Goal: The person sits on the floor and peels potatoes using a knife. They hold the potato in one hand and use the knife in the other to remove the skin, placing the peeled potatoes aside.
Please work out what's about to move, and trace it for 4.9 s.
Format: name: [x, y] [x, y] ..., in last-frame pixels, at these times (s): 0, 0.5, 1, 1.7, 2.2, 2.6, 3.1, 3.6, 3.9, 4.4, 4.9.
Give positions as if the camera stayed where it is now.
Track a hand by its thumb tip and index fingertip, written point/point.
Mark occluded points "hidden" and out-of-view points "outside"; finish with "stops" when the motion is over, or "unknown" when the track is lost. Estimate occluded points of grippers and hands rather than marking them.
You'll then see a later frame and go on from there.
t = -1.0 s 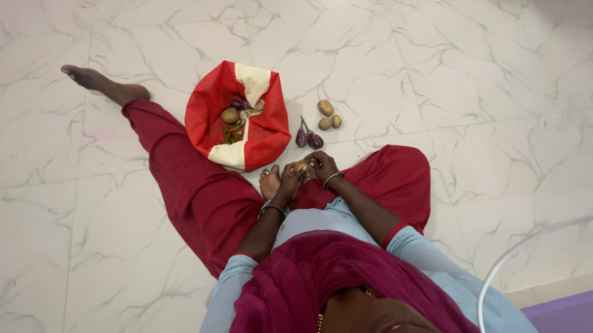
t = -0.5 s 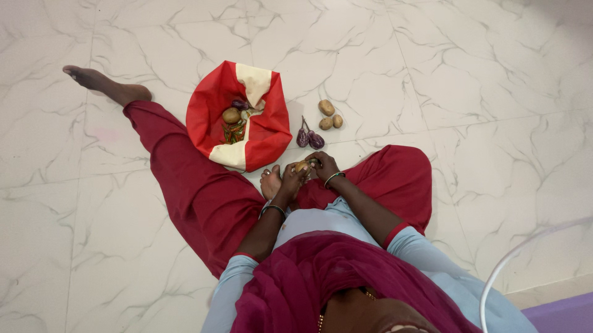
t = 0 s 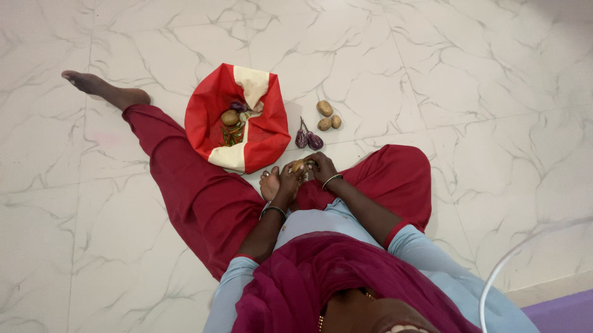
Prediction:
left hand: [304, 164]/[298, 160] [303, 165]/[298, 159] [312, 174]/[305, 159] [312, 175]/[304, 167] [310, 174]/[304, 167] [309, 172]/[301, 165] [309, 173]/[301, 165] [306, 167]/[296, 157] [303, 167]/[294, 157] stops

